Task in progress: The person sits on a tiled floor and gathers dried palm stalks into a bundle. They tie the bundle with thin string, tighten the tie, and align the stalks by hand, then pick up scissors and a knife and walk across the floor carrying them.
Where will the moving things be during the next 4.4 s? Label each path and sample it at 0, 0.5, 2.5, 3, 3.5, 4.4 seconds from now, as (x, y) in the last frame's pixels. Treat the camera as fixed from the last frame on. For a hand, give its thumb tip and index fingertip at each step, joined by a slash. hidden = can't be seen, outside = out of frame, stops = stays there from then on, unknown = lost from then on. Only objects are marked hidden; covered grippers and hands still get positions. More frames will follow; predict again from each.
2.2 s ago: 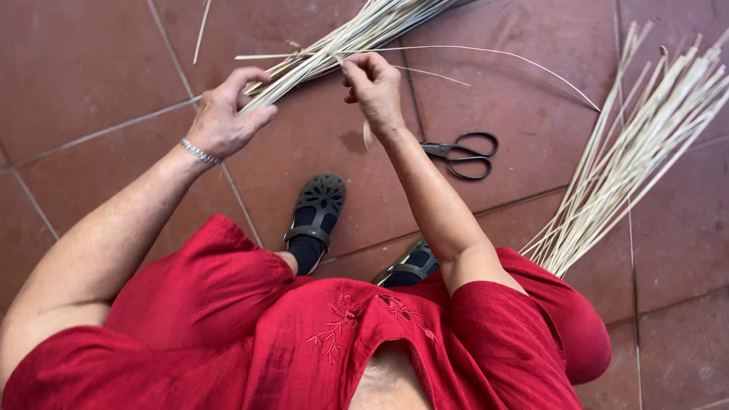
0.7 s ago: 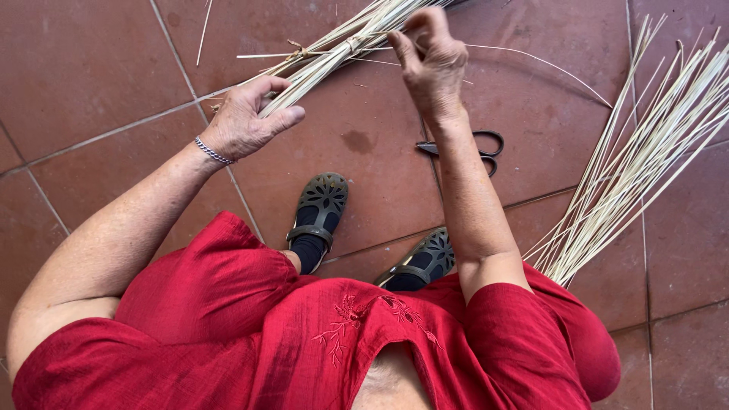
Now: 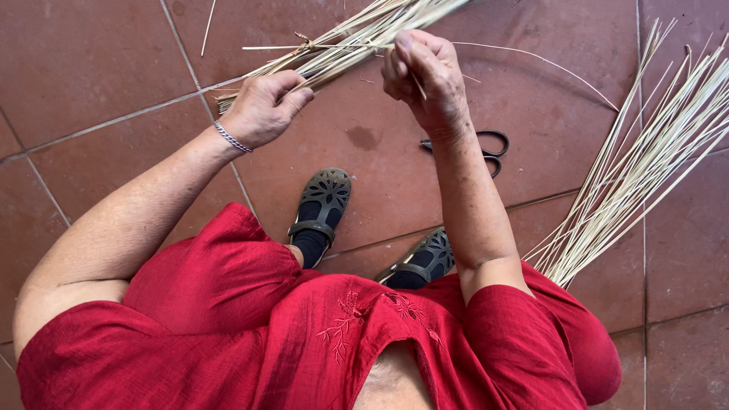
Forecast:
bundle of dried palm stalks: (347, 52) (332, 49) (295, 22) (364, 26) (363, 55) (385, 38)
thin palm tie strip: (382, 47) (446, 43) outside stops
single loose palm stalk: (208, 27) (208, 27) (208, 27) (208, 27) (208, 27) outside
left hand: (304, 93)/(302, 99) (282, 80)/(292, 107) (164, 174)/(179, 176) (227, 146)/(247, 153) (285, 133)/(291, 138) (246, 36)/(230, 14)
right hand: (407, 36)/(411, 73) (479, 36)/(475, 31) unknown

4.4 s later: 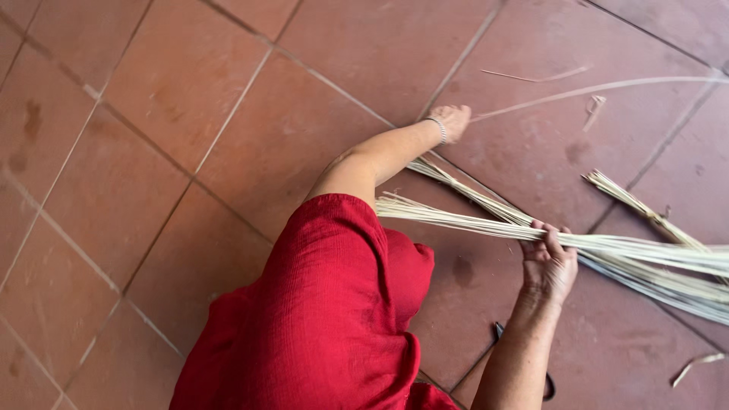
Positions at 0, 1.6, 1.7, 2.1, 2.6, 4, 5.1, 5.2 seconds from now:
bundle of dried palm stalks: (547, 236) (527, 244) (554, 271) (566, 255) (565, 202) outside hidden hidden
single loose palm stalk: (592, 89) (446, 239) hidden hidden hidden hidden hidden hidden
black metal scissors: (501, 335) (501, 335) (501, 335) (501, 335) (514, 362) outside hidden hidden
left hand: (460, 125)/(466, 105) (437, 223)/(457, 198) (424, 235)/(448, 210) (442, 196)/(442, 190) (442, 162)/(444, 147) (158, 308)/(164, 288) outside outside
right hand: (553, 230)/(565, 227) (564, 207)/(560, 207) unknown

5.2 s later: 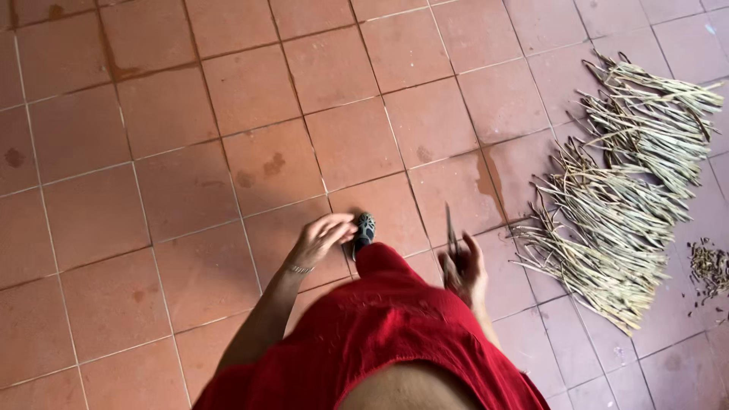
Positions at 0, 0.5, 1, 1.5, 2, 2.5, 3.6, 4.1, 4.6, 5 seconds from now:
black metal scissors: (454, 248) outside outside outside outside outside outside outside outside outside
left hand: (342, 225)/(349, 216) (260, 48)/(280, 50) outside outside outside outside outside outside outside outside
right hand: (444, 255)/(464, 234) (368, 34)/(366, 19) (431, 68)/(434, 79) outside outside outside outside outside outside outside

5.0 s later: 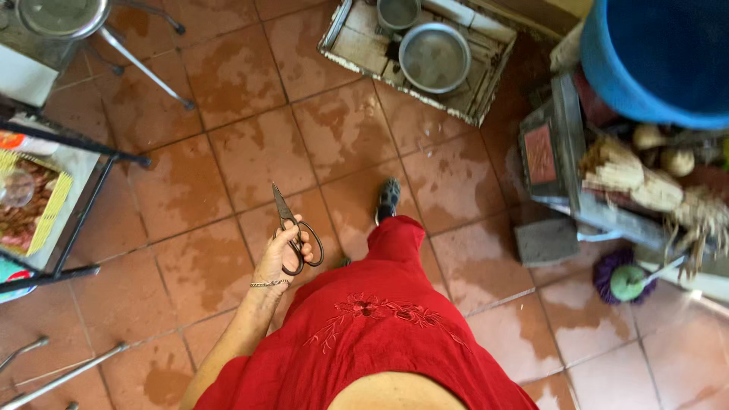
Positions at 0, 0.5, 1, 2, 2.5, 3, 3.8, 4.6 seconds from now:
black metal scissors: (293, 231) (305, 171) (268, 105) (332, 64) (337, 109) (336, 224) (274, 376) outside
wooden-handled knife: hidden hidden hidden outside outside (242, 65) (59, 331) outside
left hand: (290, 230)/(296, 221) (301, 163)/(306, 162) (269, 100)/(271, 103) (336, 56)/(333, 64) (336, 104)/(334, 108) (329, 218)/(335, 212) (268, 382)/(268, 381) outside
right hand: (443, 287)/(442, 289) (472, 83)/(477, 83) outside outside outside (302, 62)/(283, 75) (82, 298)/(63, 295) outside

